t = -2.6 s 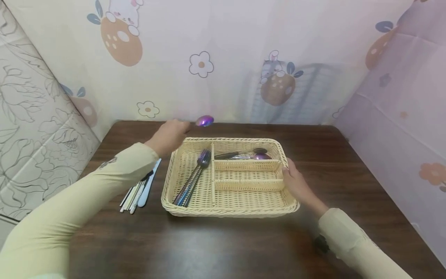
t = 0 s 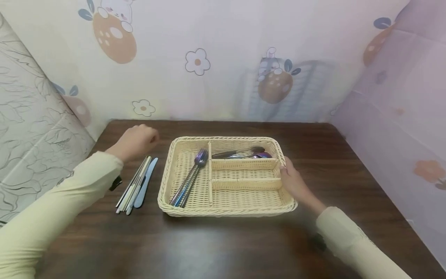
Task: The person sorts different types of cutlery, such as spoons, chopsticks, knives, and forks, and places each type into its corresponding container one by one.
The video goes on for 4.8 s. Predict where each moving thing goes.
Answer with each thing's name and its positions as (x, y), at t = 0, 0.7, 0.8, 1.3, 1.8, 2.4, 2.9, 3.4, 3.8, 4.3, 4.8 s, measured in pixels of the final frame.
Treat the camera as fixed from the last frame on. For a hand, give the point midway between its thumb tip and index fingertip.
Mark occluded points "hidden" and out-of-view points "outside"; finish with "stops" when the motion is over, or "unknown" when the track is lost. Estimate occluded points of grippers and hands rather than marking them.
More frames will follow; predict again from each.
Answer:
metal chopstick: hidden (128, 186) (127, 186) (128, 171) (193, 143) (250, 161) hidden hidden hidden hidden hidden
left hand: (161, 143) (134, 180) (132, 180) (135, 172) (194, 148) (252, 165) (256, 172) (256, 172) (228, 157) (140, 170) (135, 180)

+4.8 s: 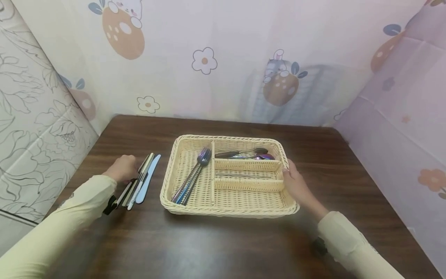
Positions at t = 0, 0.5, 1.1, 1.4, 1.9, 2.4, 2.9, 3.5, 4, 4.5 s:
metal chopstick: (131, 182) (131, 172) (198, 152) (244, 165) hidden hidden hidden hidden hidden hidden
left hand: (139, 175) (140, 169) (203, 154) (249, 168) (256, 176) (257, 177) (258, 177) (205, 154) (149, 169) (141, 177)

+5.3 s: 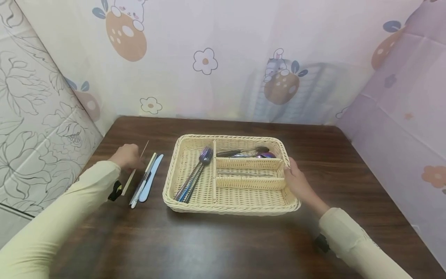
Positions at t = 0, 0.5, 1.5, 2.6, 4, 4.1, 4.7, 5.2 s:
metal chopstick: (135, 168) (188, 142) hidden hidden hidden hidden hidden hidden
metal chopstick: (143, 178) (143, 178) hidden hidden (138, 178) (138, 177) (156, 149) (221, 151)
left hand: (146, 164) (193, 144) (259, 166) (250, 159) (145, 172) (144, 172) (166, 149) (227, 150)

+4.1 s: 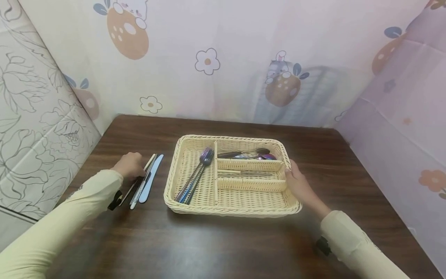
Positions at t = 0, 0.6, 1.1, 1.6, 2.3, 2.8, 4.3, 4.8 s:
metal chopstick: (139, 177) (158, 148) (227, 151) (251, 167) hidden hidden hidden hidden
metal chopstick: hidden (142, 184) hidden hidden hidden hidden (142, 180) (142, 173)
left hand: (144, 173) (167, 149) (230, 151) (256, 166) (261, 174) (251, 168) (150, 174) (151, 166)

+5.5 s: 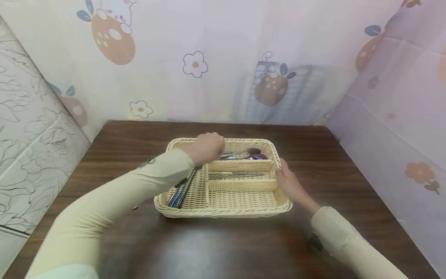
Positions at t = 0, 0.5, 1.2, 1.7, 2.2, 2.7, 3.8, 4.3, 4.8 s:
metal chopstick: (208, 156) (238, 167) hidden hidden hidden hidden hidden hidden hidden
metal chopstick: (142, 178) (142, 178) (142, 178) (142, 178) (142, 178) (130, 184) (194, 146) (225, 161) hidden
left hand: (222, 154) (255, 167) (259, 174) (252, 168) (158, 158) (136, 182) (192, 152) (238, 162) (252, 172)

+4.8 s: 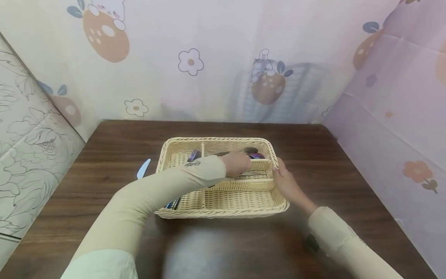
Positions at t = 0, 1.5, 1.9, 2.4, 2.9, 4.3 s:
light blue plastic knife: (144, 169) (137, 184) (137, 183) (135, 175) (163, 162) (246, 197)
left hand: (249, 172) (144, 180) (145, 181) (142, 174) (172, 162) (251, 198)

